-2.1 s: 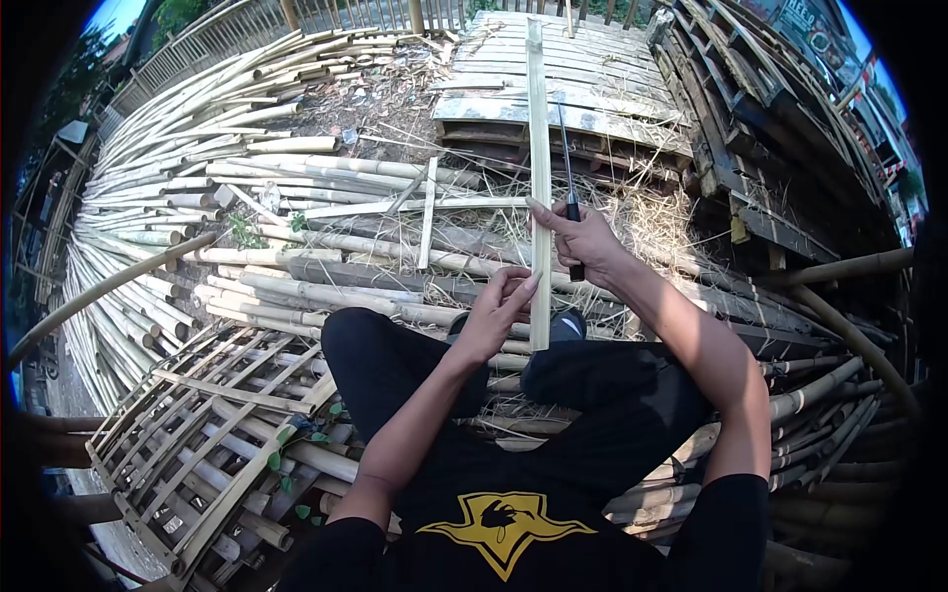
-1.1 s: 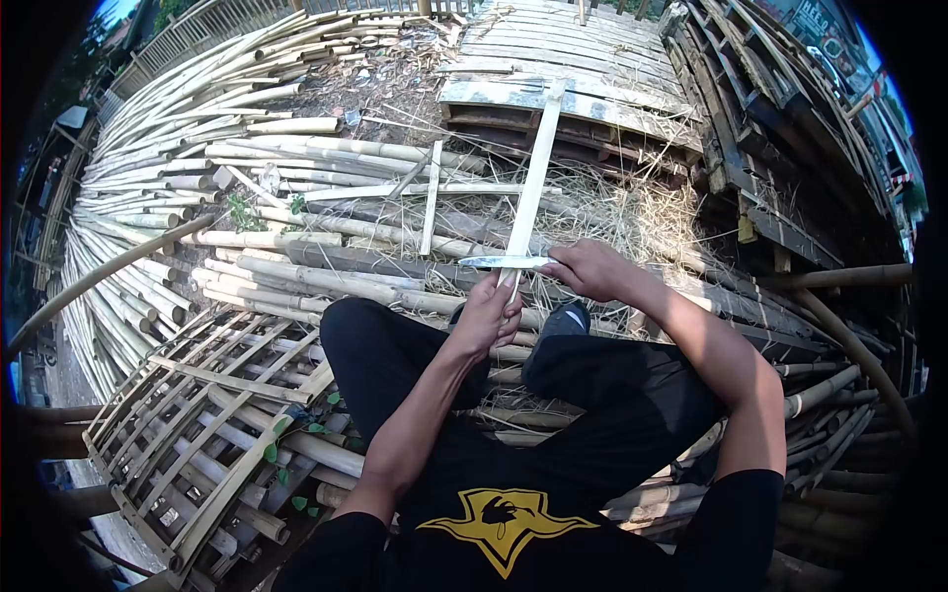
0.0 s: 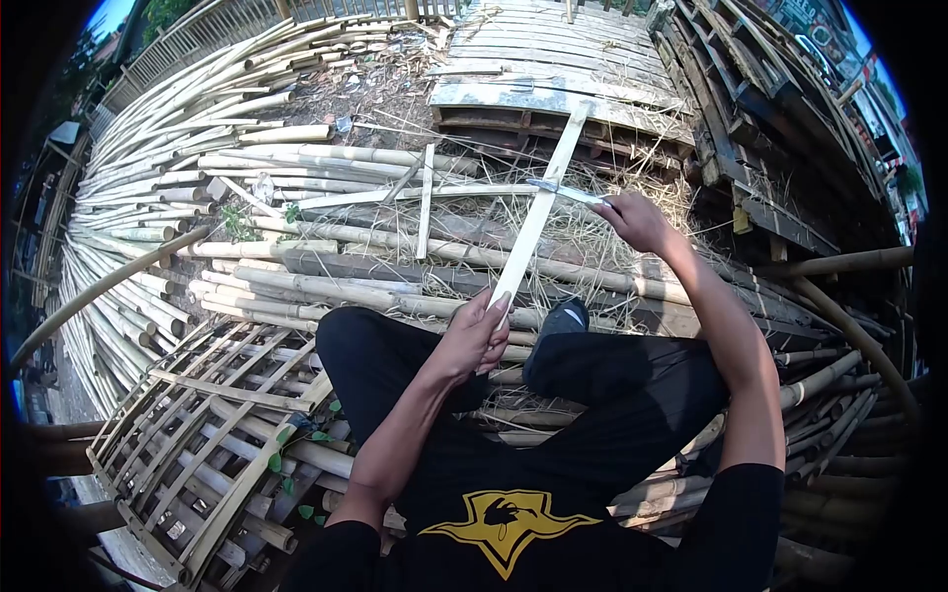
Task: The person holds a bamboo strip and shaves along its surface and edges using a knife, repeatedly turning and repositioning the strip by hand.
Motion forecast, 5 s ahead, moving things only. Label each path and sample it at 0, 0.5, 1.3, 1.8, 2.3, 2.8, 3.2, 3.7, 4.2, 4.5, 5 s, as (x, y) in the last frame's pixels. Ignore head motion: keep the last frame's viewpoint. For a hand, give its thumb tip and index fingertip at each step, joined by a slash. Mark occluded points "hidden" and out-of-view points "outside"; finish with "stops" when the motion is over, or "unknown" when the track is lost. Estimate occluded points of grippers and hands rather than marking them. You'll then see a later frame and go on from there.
flat pale bamboo strip: (530, 234) (530, 276) (522, 286) (528, 284) (523, 282) (531, 286) (535, 296) (503, 279) (497, 294) (494, 278) (469, 287)
knife with black handle: (585, 198) (604, 197) (596, 193) (590, 202) (560, 231) (601, 223) (615, 193) (582, 189) (577, 187) (560, 204) (676, 145)
left hand: (507, 297)/(510, 311) (499, 339)/(503, 357) (504, 340)/(514, 361) (507, 344)/(513, 370) (499, 347)/(500, 373) (508, 340)/(502, 367) (512, 352)/(507, 381) (486, 330)/(489, 355) (474, 355)/(473, 379) (475, 332)/(476, 358) (448, 352)/(450, 379)
right hand: (591, 206)/(613, 220) (613, 202)/(636, 216) (594, 207)/(623, 221) (595, 216)/(614, 228) (589, 223)/(599, 227) (601, 225)/(624, 239) (635, 200)/(637, 198) (592, 199)/(606, 207) (593, 194)/(611, 189) (570, 217)/(579, 247) (683, 151)/(688, 168)

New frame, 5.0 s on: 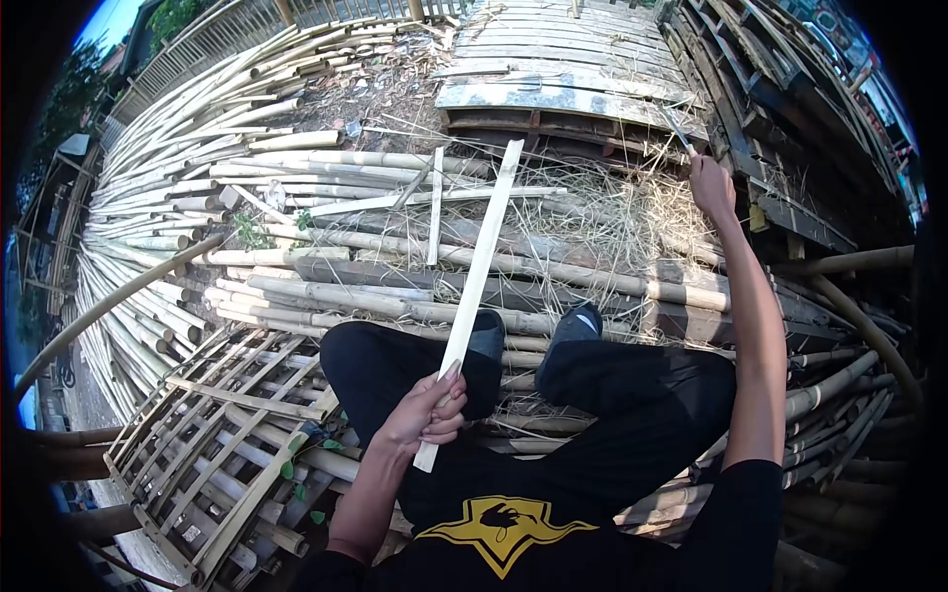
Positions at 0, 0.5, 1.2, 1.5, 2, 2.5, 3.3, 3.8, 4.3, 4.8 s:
flat pale bamboo strip: (470, 303) (523, 235) (534, 270) (545, 278) (561, 306) (543, 292) (520, 276) (534, 288) (529, 268) (532, 283)
knife with black handle: (687, 144) (544, 236) (574, 239) (589, 237) (655, 216) (598, 220) (627, 185) (587, 194) (582, 226) (577, 242)
left hand: (450, 369)/(452, 396) (509, 294)/(507, 320) (522, 315)/(514, 336) (530, 321)/(519, 342) (534, 351)/(525, 364) (528, 337)/(521, 357) (510, 333)/(509, 355) (516, 342)/(511, 362) (517, 329)/(513, 349) (522, 332)/(520, 354)
right hand: (695, 151)/(700, 168) (565, 252)/(585, 252) (586, 248)/(605, 251) (603, 239)/(625, 239) (652, 218)/(682, 227) (606, 227)/(623, 240) (641, 202)/(651, 208) (605, 204)/(621, 204) (604, 236)/(614, 235) (595, 251)/(608, 247)

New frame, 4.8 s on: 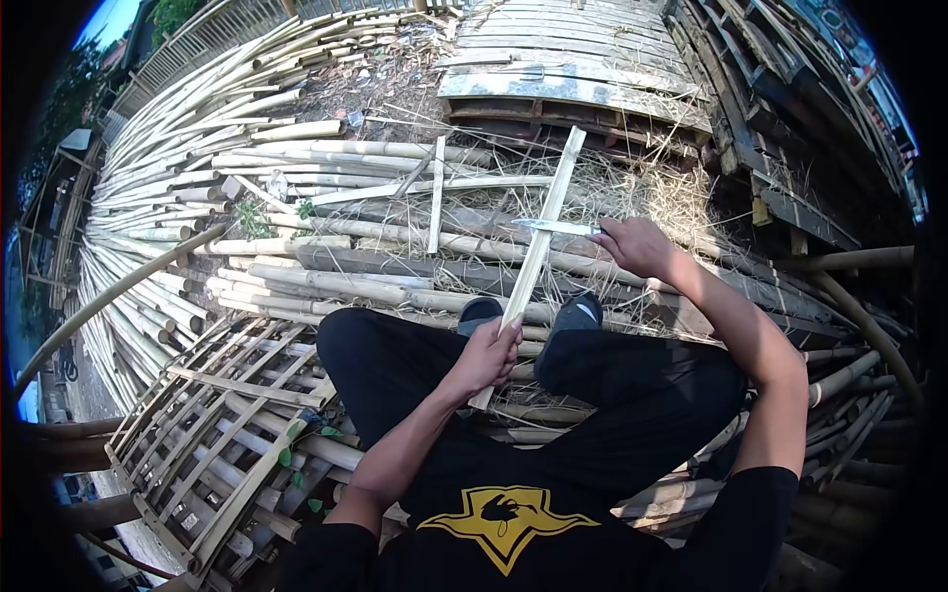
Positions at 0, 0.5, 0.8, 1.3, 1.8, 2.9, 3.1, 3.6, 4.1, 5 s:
flat pale bamboo strip: (530, 269) (534, 279) (519, 256) (518, 253) (520, 256) (525, 270) (537, 284) (526, 263) stops
knife with black handle: (576, 229) (603, 187) (696, 165) (534, 253) (547, 252) (575, 212) (618, 194) (563, 217) (567, 230) (575, 213)
left hand: (519, 318)/(518, 341) (523, 327)/(520, 350) (513, 309)/(512, 330) (501, 306)/(496, 317) (501, 309)/(495, 320) (505, 320)/(499, 330) (512, 326)/(507, 335) (511, 313)/(507, 329) (516, 311)/(514, 331) (517, 316)/(513, 336)
right hand: (594, 238)/(608, 235) (615, 199)/(627, 206) (700, 178)/(702, 189) (554, 259)/(575, 261) (566, 257)/(580, 256) (591, 217)/(610, 227) (630, 200)/(649, 213) (574, 225)/(598, 241) (579, 236)/(598, 239) (589, 218)/(611, 237)

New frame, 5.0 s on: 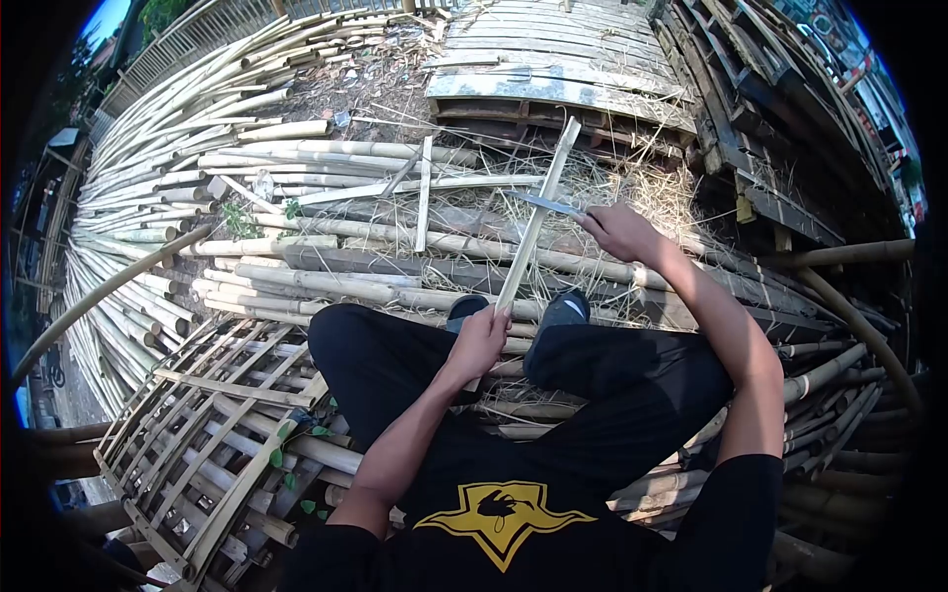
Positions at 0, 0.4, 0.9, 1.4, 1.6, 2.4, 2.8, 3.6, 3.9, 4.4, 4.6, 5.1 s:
flat pale bamboo strip: (521, 258) (525, 267) (520, 247) (520, 248) (518, 248) (520, 243) (525, 248) (499, 247) (519, 254) (531, 253) (522, 246) (519, 244)
knife with black handle: (564, 209) (669, 142) (570, 187) (597, 166) (548, 222) (549, 221) (561, 202) (701, 116) (668, 127) (564, 228) (724, 147) (585, 153)
left hand: (508, 309)/(504, 330) (501, 319)/(498, 333) (503, 304)/(500, 323) (503, 307)/(499, 320) (495, 309)/(494, 322) (502, 306)/(501, 327) (508, 311)/(504, 332) (488, 310)/(486, 329) (505, 312)/(501, 334) (513, 313)/(507, 334) (502, 312)/(498, 333) (508, 302)/(505, 323)
right hand: (579, 213)/(599, 232) (671, 156)/(683, 167) (590, 199)/(602, 202) (611, 177)/(621, 190) (571, 223)/(585, 220) (569, 229)/(581, 226) (579, 211)/(590, 217) (704, 126)/(709, 143) (663, 151)/(662, 163) (586, 226)/(597, 226) (725, 160)/(730, 174) (606, 168)/(615, 174)

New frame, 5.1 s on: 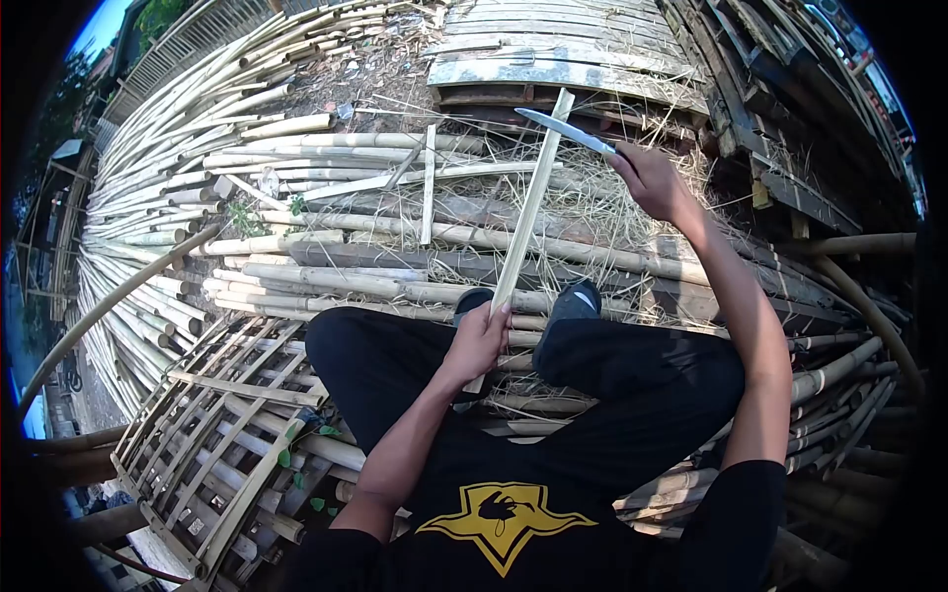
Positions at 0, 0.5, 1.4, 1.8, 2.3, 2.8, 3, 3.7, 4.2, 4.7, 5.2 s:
flat pale bamboo strip: (520, 240) (533, 255) (519, 248) (518, 250) (516, 253) (501, 245) (509, 244) (482, 249) (502, 218) (501, 173) (510, 232)
knife with black handle: (588, 141) (608, 154) (649, 116) (585, 161) (571, 175) (691, 122) (669, 137) (545, 210) (534, 196) (507, 196) (521, 241)
left hand: (509, 302)/(507, 323) (513, 311)/(508, 332) (506, 306)/(504, 329) (507, 307)/(504, 327) (505, 305)/(502, 328) (496, 302)/(495, 324) (503, 296)/(508, 317) (487, 286)/(498, 299) (529, 302)/(518, 302) (529, 302)/(498, 265) (432, 216)/(422, 200)
right hand: (611, 156)/(621, 162) (629, 161)/(642, 173) (656, 136)/(662, 147) (599, 177)/(609, 184) (586, 187)/(597, 192) (696, 133)/(704, 145) (675, 146)/(686, 162) (533, 226)/(551, 249) (502, 226)/(514, 233) (504, 238)/(520, 235) (554, 235)/(542, 214)

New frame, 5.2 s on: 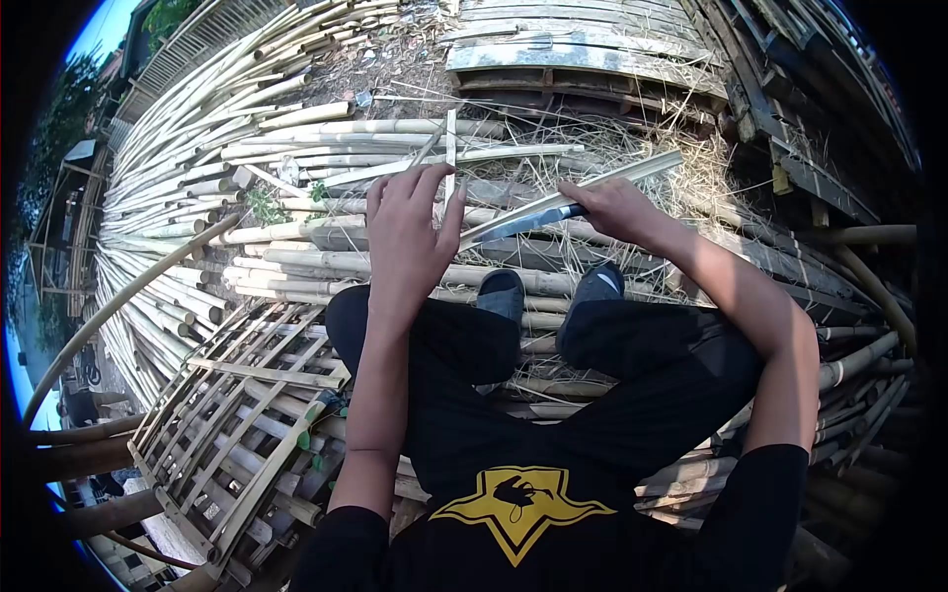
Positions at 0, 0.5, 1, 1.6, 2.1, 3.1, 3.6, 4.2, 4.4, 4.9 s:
flat pale bamboo strip: (533, 209) (547, 217) (521, 204) (516, 190) (509, 190) (525, 194) (531, 193) (545, 181) (572, 209) (582, 195)
knife with black handle: (545, 218) (559, 215) (559, 185) (533, 220) (533, 233) (592, 149) (561, 208) (666, 131) (656, 113) (654, 118)
left hand: (457, 187)/(446, 172) (503, 235)/(493, 242) (510, 232)/(504, 247) (533, 240)/(521, 241) (531, 242)/(525, 243) (540, 233)/(528, 249) (540, 236)/(521, 257) (547, 241)/(527, 261) (558, 267)/(541, 274) (561, 252)/(540, 238)
right hand: (578, 212)/(566, 190) (592, 200)/(581, 188) (576, 206)/(580, 190) (554, 227)/(566, 231) (548, 237)/(563, 248) (610, 155)/(621, 175) (578, 215)/(593, 218) (652, 132)/(659, 159) (638, 117)/(653, 149) (628, 123)/(640, 147)

